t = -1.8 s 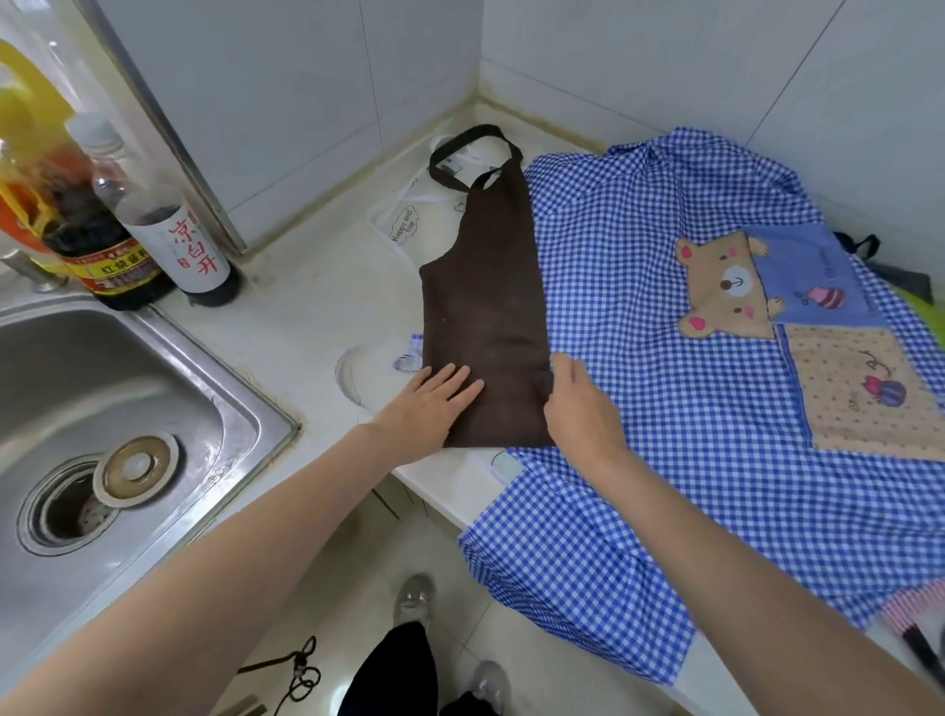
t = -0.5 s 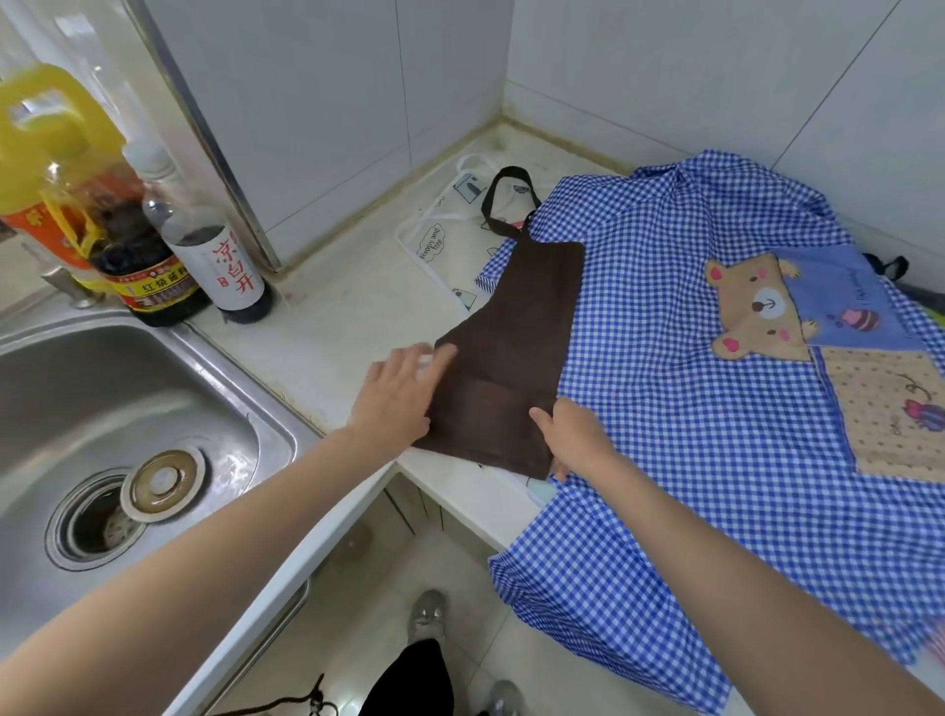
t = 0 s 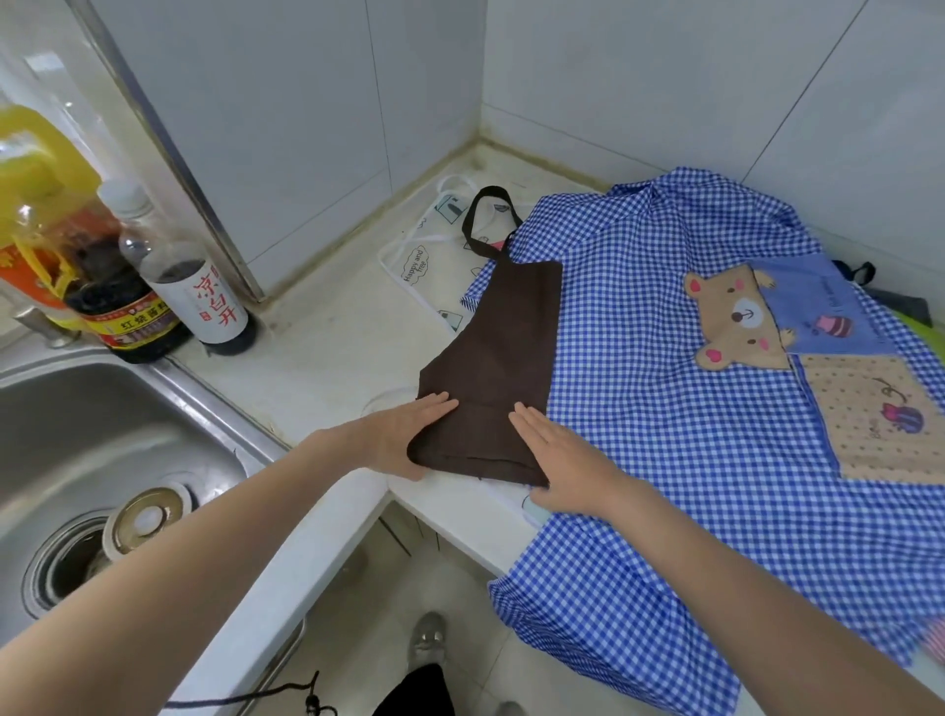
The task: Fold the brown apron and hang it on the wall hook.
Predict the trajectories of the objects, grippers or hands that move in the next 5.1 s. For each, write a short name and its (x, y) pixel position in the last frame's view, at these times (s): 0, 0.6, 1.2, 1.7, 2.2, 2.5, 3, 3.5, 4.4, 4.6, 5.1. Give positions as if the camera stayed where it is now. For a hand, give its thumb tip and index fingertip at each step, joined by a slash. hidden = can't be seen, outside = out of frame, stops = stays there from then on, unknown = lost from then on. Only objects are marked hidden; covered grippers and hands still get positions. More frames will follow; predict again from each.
brown apron: (496, 372) (502, 342) (511, 323) (497, 413) (488, 412) (570, 387) (669, 264) (711, 182) outside outside (668, 48)
left hand: (422, 468)/(457, 398) (444, 369)/(449, 325) (465, 364)/(487, 338) (480, 380)/(478, 373) (495, 347)/(516, 353) (537, 316)/(522, 313) (608, 235)/(577, 260) outside/(719, 89) outside outside (658, 39)/(674, 40)
right hand: (527, 485)/(510, 409) (519, 369)/(544, 389) (528, 374)/(528, 349) (531, 407)/(541, 379) (495, 400)/(499, 371) (570, 367)/(558, 352) (671, 262)/(665, 260) (730, 160)/(704, 154) (669, 208)/(661, 237) (865, 5)/(847, 2) outside

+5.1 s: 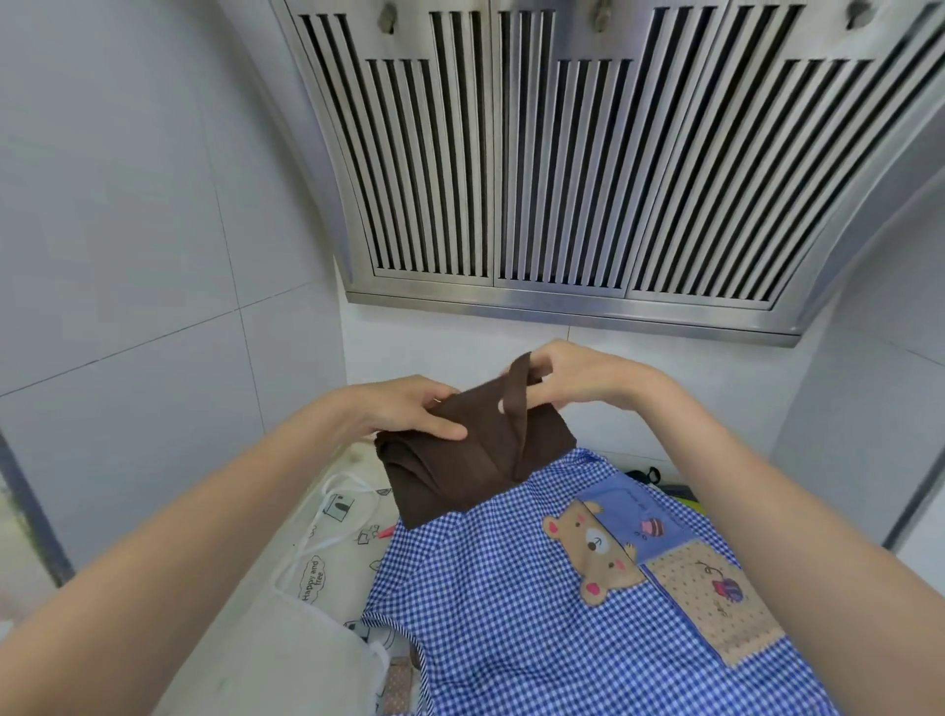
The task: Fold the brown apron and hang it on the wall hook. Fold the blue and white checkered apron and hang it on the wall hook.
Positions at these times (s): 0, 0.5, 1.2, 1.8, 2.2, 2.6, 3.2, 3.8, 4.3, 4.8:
brown apron: (475, 450) (534, 515) (940, 542) outside outside outside outside stops
blue and white checkered apron: (569, 613) (569, 613) (569, 613) (569, 613) (569, 613) (569, 613) (569, 613) (623, 668) (592, 681) (623, 655)
left hand: (469, 434)/(476, 422) (535, 491)/(542, 478) outside outside outside outside outside (522, 713)/(525, 670) (464, 666)/(458, 653) (609, 392)/(600, 386)
right hand: (496, 401)/(495, 395) (502, 440)/(515, 458) outside outside outside outside outside outside (600, 615)/(616, 610) (577, 429)/(575, 431)

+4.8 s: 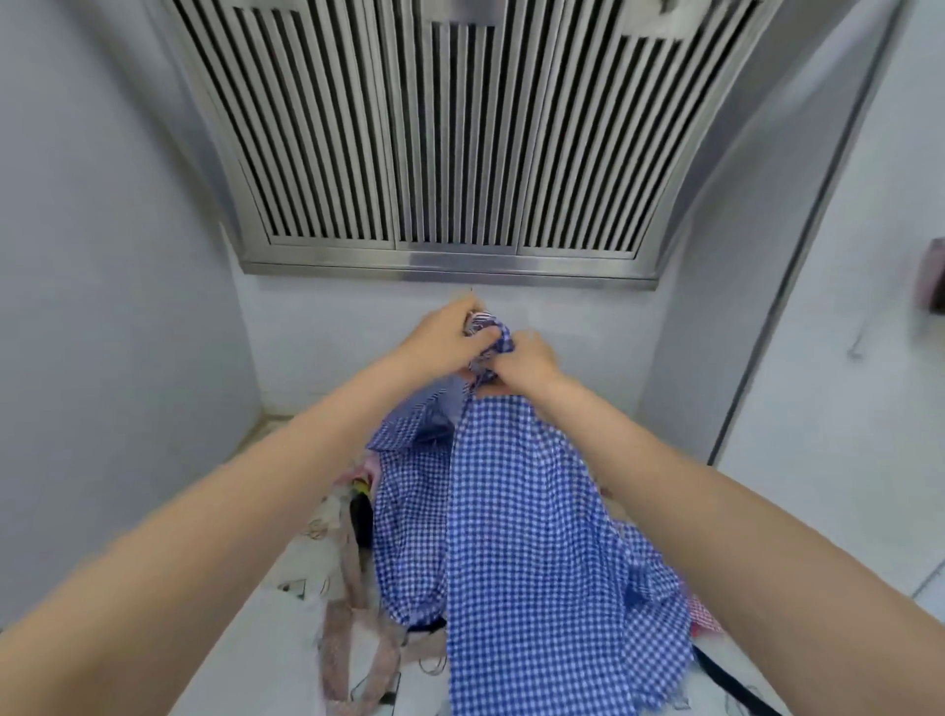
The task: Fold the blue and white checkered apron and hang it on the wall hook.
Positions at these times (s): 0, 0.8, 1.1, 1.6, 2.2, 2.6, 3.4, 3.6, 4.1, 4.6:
blue and white checkered apron: (517, 531) (549, 420) (523, 461) (735, 141) (462, 442) (451, 557) (543, 535) (523, 537) (508, 487) (497, 502)
left hand: (496, 326)/(489, 322) (438, 281)/(430, 304) (429, 251)/(427, 271) outside (359, 337)/(371, 343) (347, 464)/(318, 444) (487, 469)/(492, 434) (466, 418)/(461, 421) (417, 384)/(407, 383) (504, 500)/(509, 451)
right hand: (473, 362)/(472, 364) (617, 134)/(598, 147) (617, 308)/(642, 311) outside (374, 293)/(367, 285) (421, 417)/(415, 422) (621, 397)/(621, 400) (589, 437)/(602, 436) (584, 367)/(595, 366) (572, 467)/(567, 437)

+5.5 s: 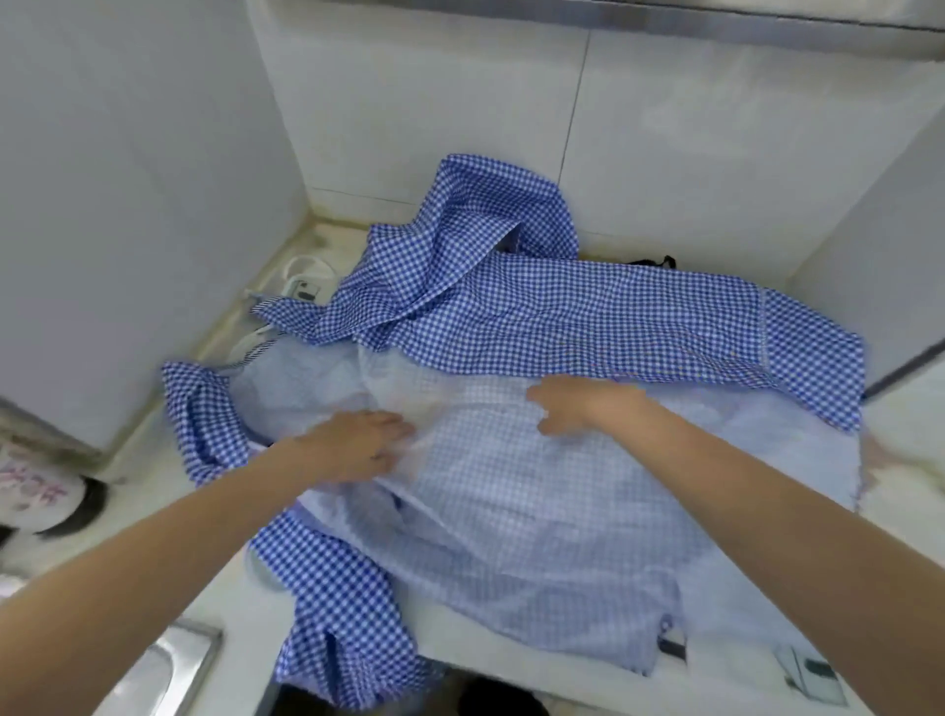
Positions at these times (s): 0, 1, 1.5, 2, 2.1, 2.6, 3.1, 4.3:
blue and white checkered apron: (509, 428) (482, 419) (497, 376) (525, 382) (537, 373) (530, 371) (532, 381) (549, 420)
left hand: (410, 460)/(415, 422) (335, 371)/(330, 382) (554, 417)/(545, 382) (597, 360)/(598, 378) (546, 315)/(550, 334) (573, 398)/(568, 365) (540, 457)/(549, 416) (531, 440)/(520, 442)
right hand: (531, 418)/(525, 394) (684, 407)/(695, 411) (566, 365)/(574, 374) (714, 494)/(690, 476) (779, 499)/(757, 485) (793, 392)/(817, 356) (758, 519)/(770, 520) (790, 476)/(781, 471)

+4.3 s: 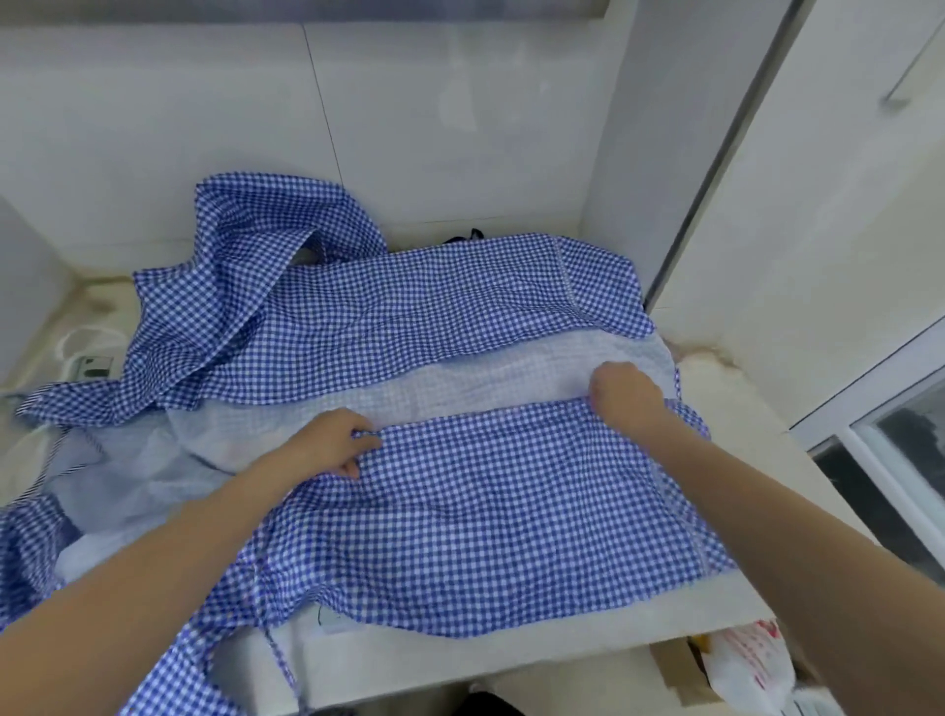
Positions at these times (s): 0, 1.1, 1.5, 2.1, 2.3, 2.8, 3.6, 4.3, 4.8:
blue and white checkered apron: (391, 413) (383, 427) (359, 413) (336, 417) (320, 428) (297, 453) (336, 449) (349, 424) (347, 430)
left hand: (379, 440)/(373, 444) (318, 497)/(299, 434) (92, 488)/(75, 493) (56, 556)/outside (69, 575)/(22, 572) (89, 558)/(87, 490) (261, 584)/(287, 477) (177, 433)/(179, 437) (240, 420)/(232, 375)
right hand: (603, 390)/(599, 388) (352, 443)/(322, 420) (317, 410)/(320, 409) (196, 533)/(205, 511) (200, 554)/(199, 491) (204, 556)/(209, 492) (405, 570)/(378, 463) (268, 428)/(246, 411) (336, 450)/(281, 413)

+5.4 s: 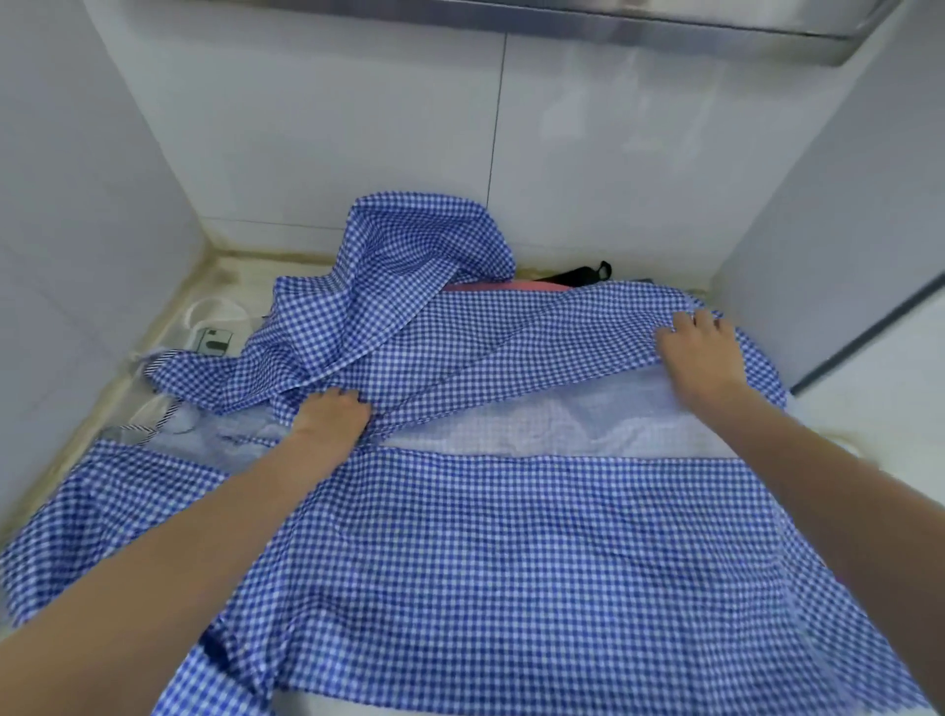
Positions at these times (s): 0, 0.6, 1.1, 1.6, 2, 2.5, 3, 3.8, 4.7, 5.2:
blue and white checkered apron: (458, 472) (483, 475) (497, 476) (472, 429) (456, 413) (446, 443) (461, 459) (428, 434) (423, 401) (430, 393)
left hand: (346, 430)/(359, 407) (343, 447)/(371, 416) (456, 406)/(462, 389) (407, 333)/(381, 280) (343, 247)/(345, 251) (373, 337)/(350, 342) (429, 402)/(413, 395) (294, 342)/(321, 318) (338, 286)/(374, 263) (353, 284)/(354, 283)
right hand: (680, 349)/(667, 332) (751, 416)/(740, 399) (645, 411)/(636, 389) (482, 307)/(479, 312) (414, 284)/(422, 298) (465, 209)/(465, 198) (628, 354)/(648, 364) (381, 293)/(342, 293) (364, 326)/(377, 323) (416, 314)/(441, 298)

